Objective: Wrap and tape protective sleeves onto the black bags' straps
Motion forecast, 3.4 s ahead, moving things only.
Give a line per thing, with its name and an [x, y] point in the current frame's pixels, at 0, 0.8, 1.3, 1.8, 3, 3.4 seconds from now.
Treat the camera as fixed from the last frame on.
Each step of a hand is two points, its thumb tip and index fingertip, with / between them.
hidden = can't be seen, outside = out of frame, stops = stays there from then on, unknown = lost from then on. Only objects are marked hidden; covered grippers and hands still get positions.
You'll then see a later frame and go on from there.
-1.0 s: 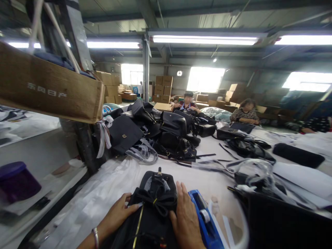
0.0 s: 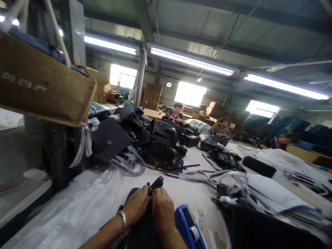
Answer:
black backpack with gold zipper: [143, 228] [155, 189] [164, 185] [148, 197] outside hidden
right hand: [157, 195]/[153, 198] [165, 184]/[163, 186] [175, 179]/[177, 175] [182, 177]/[180, 185] unknown

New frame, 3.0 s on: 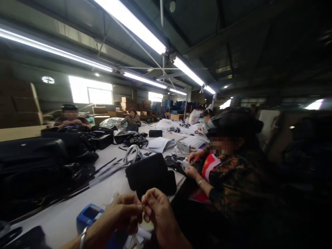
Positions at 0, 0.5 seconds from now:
left hand: [144, 206]/[138, 209] [182, 200]/[176, 204]
right hand: [149, 192]/[146, 201] [182, 194]/[182, 201]

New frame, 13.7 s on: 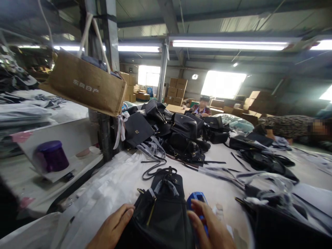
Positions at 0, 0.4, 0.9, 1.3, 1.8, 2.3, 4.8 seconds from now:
black backpack with gold zipper: [162, 216] [158, 209] [164, 213] [163, 202] stops
translucent white protective sleeve: hidden hidden [105, 221] [98, 245] [96, 248] outside hidden
left hand: [134, 208]/[140, 211] [95, 208]/[98, 210] [113, 221]/[114, 215] [115, 210]/[111, 216] [116, 202]/[114, 209] outside unknown

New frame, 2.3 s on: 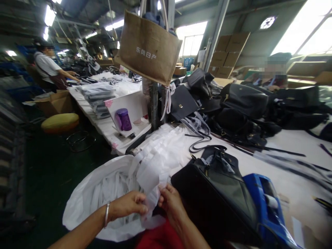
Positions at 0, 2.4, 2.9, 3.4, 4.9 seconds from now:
translucent white protective sleeve: [154, 197] hidden hidden [176, 144] [176, 161]

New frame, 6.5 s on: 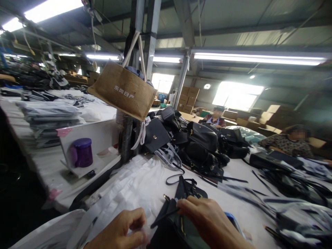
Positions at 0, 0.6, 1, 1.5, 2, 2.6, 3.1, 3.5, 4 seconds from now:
translucent white protective sleeve: [145, 237] [146, 233] [142, 242] outside [178, 219] [212, 217] [208, 228] [185, 226] [160, 202]
left hand: [144, 237]/[145, 238] [150, 228]/[151, 232] [148, 227]/[145, 238] [148, 241]/outside [180, 216]/[176, 235] [224, 217]/[212, 232] [235, 214]/[229, 232] [222, 203]/[221, 215] [146, 222]/[152, 233]
right hand: [191, 211]/[183, 216] [184, 219]/[179, 225] [161, 244]/[155, 238] [169, 230]/[155, 222] [198, 211]/[186, 206] [219, 207]/[206, 194] [206, 217]/[207, 175] [198, 207]/[193, 178] [216, 180]/[212, 182]

